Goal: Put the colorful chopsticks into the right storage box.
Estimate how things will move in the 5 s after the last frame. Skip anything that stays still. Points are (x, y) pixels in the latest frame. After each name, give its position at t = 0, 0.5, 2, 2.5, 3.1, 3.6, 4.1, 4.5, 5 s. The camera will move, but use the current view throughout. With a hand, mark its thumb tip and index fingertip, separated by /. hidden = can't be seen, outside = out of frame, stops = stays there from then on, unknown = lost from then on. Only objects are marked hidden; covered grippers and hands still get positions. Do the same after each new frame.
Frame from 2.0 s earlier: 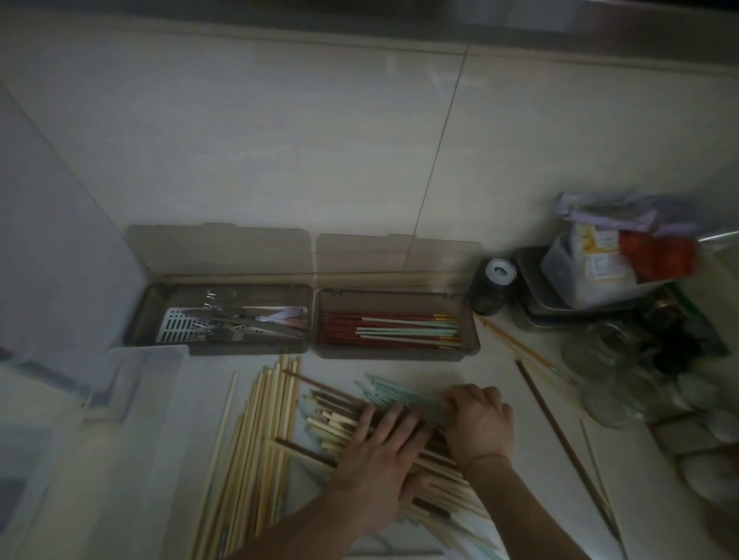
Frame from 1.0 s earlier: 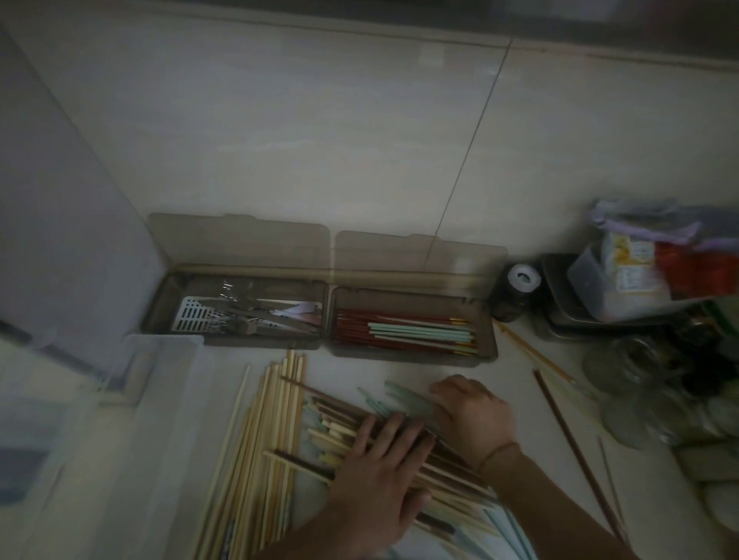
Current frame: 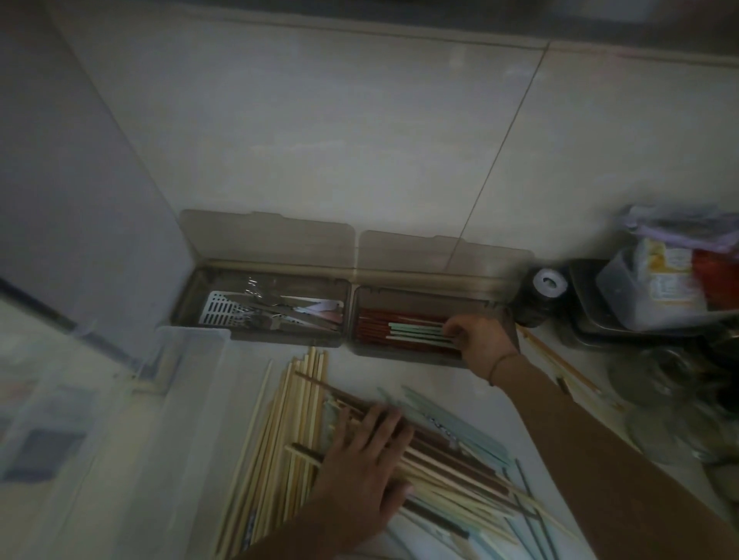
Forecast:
mint green chopstick: (439, 337) (452, 346) hidden hidden hidden hidden hidden hidden hidden
mint green chopstick: (454, 420) (459, 421) (441, 344) hidden hidden hidden hidden hidden hidden
wooden chopstick with blue patterned top: (483, 463) (483, 463) (483, 463) (516, 450) (557, 453) stops
mint green chopstick: hidden hidden hidden (551, 559) (548, 555) (493, 356) (446, 338) (441, 337) hidden
mint green chopstick: hidden hidden hidden hidden (459, 430) (459, 430) (459, 430) (456, 428) (455, 384)
left hand: (410, 492)/(404, 436) (405, 484)/(401, 434) (406, 481)/(401, 432) stops
right hand: (460, 337)/(447, 332) (476, 451)/(473, 442) (535, 490)/(541, 477) (584, 510)/(569, 496) (557, 553)/outside (535, 395)/(515, 374) (484, 355)/(472, 346) (462, 445)/(462, 444) (468, 389)/(464, 390)

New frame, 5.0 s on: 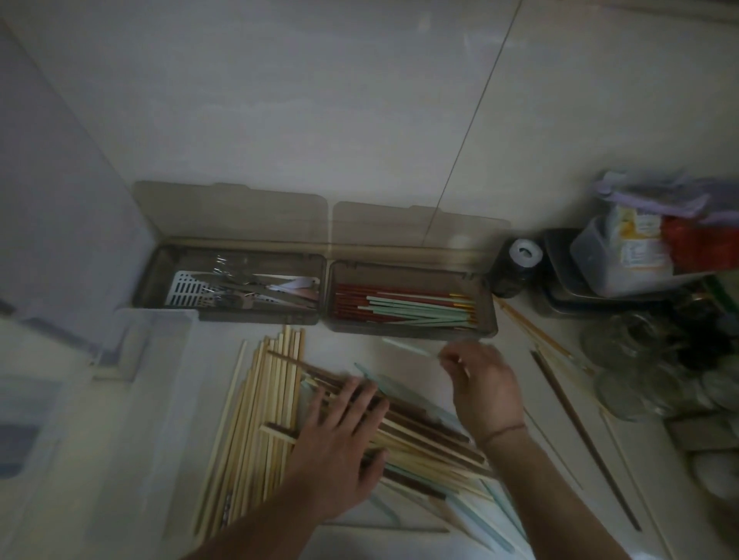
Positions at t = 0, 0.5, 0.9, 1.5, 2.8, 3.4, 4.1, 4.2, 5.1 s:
mint green chopstick: (433, 356) (414, 304) (419, 309) hidden hidden hidden hidden hidden hidden
mint green chopstick: hidden (431, 406) (430, 402) (434, 332) (421, 310) hidden hidden hidden hidden
mint green chopstick: hidden (513, 503) (513, 503) (513, 503) (520, 512) (442, 316) (416, 307) hidden hidden
mint green chopstick: hidden hidden hidden hidden hidden hidden (396, 400) (392, 395) (426, 367)
right hand: (446, 361)/(442, 361) (435, 301)/(427, 298) (437, 405)/(434, 404) (458, 339)/(450, 333) (528, 517)/(532, 520) (479, 334)/(462, 322) (399, 351)/(394, 354) (387, 378)/(388, 374) (438, 381)/(441, 384)

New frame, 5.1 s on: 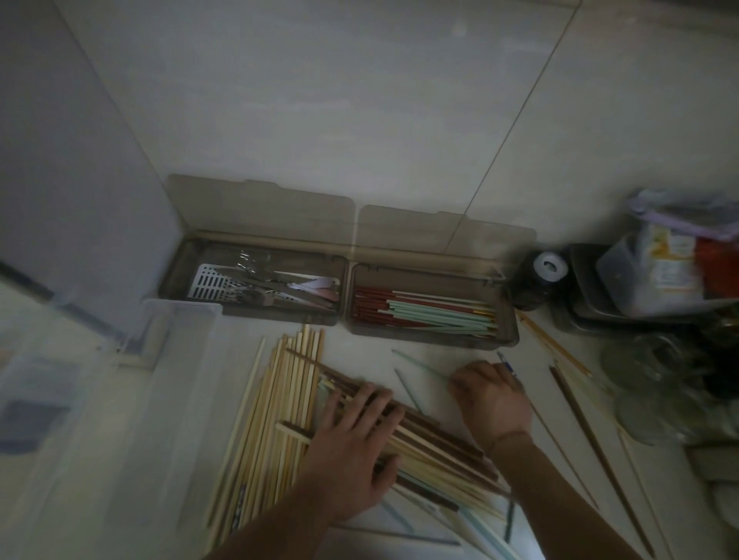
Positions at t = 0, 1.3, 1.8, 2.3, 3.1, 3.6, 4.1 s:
mint green chopstick: (442, 375) (444, 320) hidden hidden hidden hidden hidden
mint green chopstick: (510, 502) (527, 476) (541, 390) (454, 301) (445, 312) hidden hidden
mint green chopstick: (419, 408) (419, 408) (419, 408) (419, 408) (423, 407) (452, 389) (426, 441)
right hand: (454, 391)/(457, 394) (524, 451)/(529, 459) (544, 402)/(533, 377) (455, 300)/(442, 298) (422, 391)/(429, 383) (460, 369)/(459, 370) (428, 403)/(426, 411)

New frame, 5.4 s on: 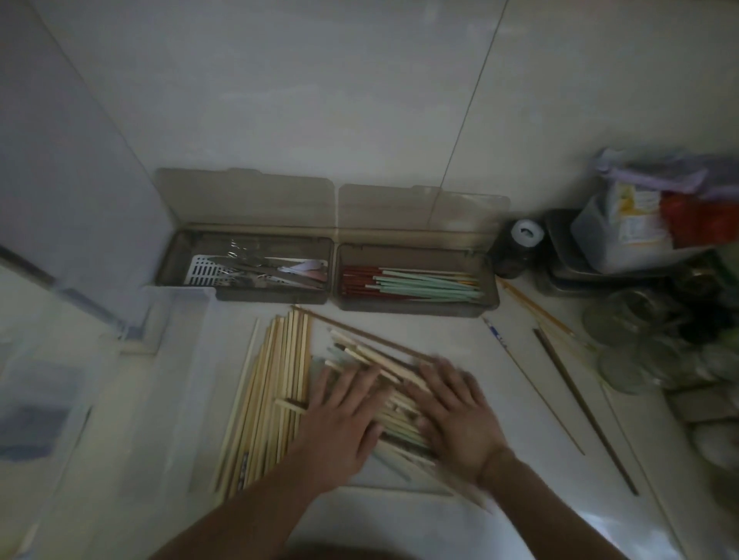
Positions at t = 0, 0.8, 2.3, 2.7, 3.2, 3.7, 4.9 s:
pile of mixed chopsticks: (393, 406) (423, 396) (416, 394) stops
mint green chopstick: hidden (424, 377) (420, 290) (428, 290) hidden hidden hidden
light wooden chopstick: hidden hidden hidden (453, 446) (448, 373) (468, 391) hidden
tan wooden chopstick: hidden hidden hidden hidden (394, 425) (361, 402) (354, 371)
mint green chopstick: hidden hidden hidden hidden hidden (441, 454) (452, 255)
left hand: (379, 423)/(385, 388) (371, 373)/(368, 350) (332, 376)/(338, 371) (332, 378)/(336, 380) (328, 374)/(336, 371) (298, 348)/(302, 339) (319, 390)/(324, 383)
right hand: (417, 414)/(408, 379) (474, 386)/(467, 374) (457, 291)/(448, 280) (458, 453)/(459, 453) (503, 408)/(498, 404) (444, 421)/(440, 415) (451, 259)/(445, 254)

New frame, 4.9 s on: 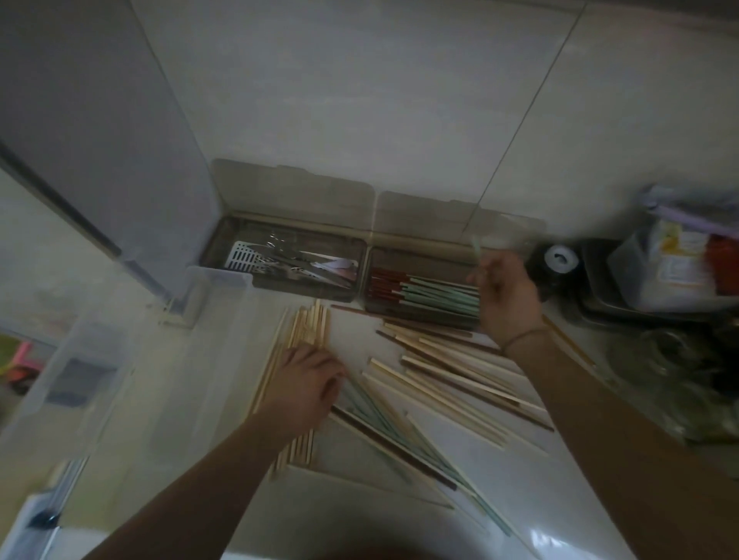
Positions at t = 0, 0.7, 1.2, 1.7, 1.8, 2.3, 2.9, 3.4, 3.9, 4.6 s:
mint green chopstick: (482, 274) (449, 293) hidden hidden hidden hidden hidden hidden hidden hidden
mint green chopstick: (375, 411) (376, 401) (350, 312) (448, 293) (449, 297) (448, 299) hidden hidden hidden hidden
mint green chopstick: hidden hidden hidden hidden hidden hidden (395, 421) (376, 414) (415, 286) (449, 302)
mint green chopstick: hidden hidden hidden hidden hidden hidden hidden hidden (426, 446) (449, 446)
left hand: (336, 384)/(341, 378) (341, 383)/(348, 372) (294, 322)/(297, 315) (389, 388)/(396, 373) (371, 397)/(378, 387) (363, 401)/(367, 398) (367, 386)/(368, 376) (336, 366)/(339, 367) (363, 271)/(364, 261) (384, 311)/(393, 298)
right hand: (481, 277)/(475, 271) (442, 338)/(436, 333) (433, 357)/(429, 353) (451, 314)/(441, 316) (473, 301)/(472, 302) (485, 320)/(476, 319) (432, 449)/(432, 447) (433, 454)/(430, 448) (436, 465)/(437, 459) (441, 487)/(453, 476)

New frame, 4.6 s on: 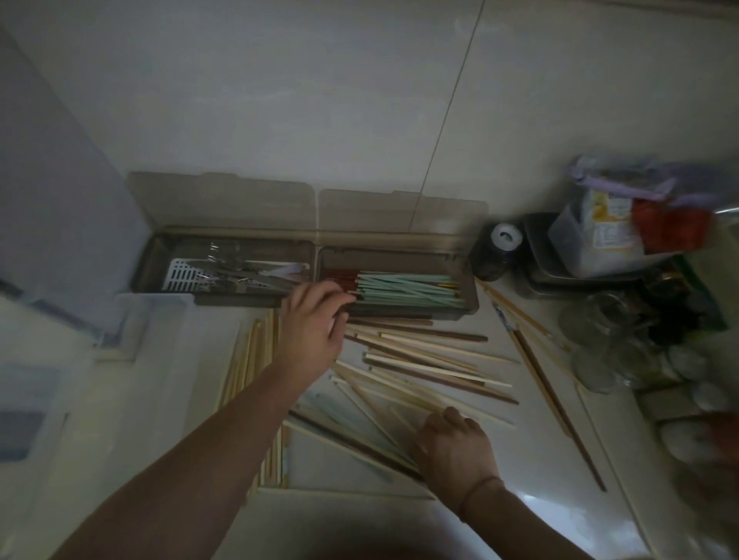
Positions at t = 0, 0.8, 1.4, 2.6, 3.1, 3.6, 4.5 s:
mint green chopstick: (421, 438) (419, 292) (404, 289) hidden hidden hidden hidden
mint green chopstick: (360, 430) (379, 430) (376, 382) (410, 291) (401, 286) hidden hidden
mint green chopstick: hidden hidden hidden (351, 430) (347, 434) (332, 359) (406, 288)
left hand: (340, 313)/(348, 298) (349, 420)/(343, 415) (339, 358)/(338, 363) (317, 385)/(327, 382) (312, 401)/(313, 403) (294, 340)/(299, 333) (291, 415)/(287, 412)
right hand: (419, 479)/(429, 466) (425, 304)/(397, 291) (392, 372)/(382, 367) (438, 284)/(429, 285) (408, 315)/(399, 309) (348, 371)/(343, 361) (390, 339)/(383, 339)

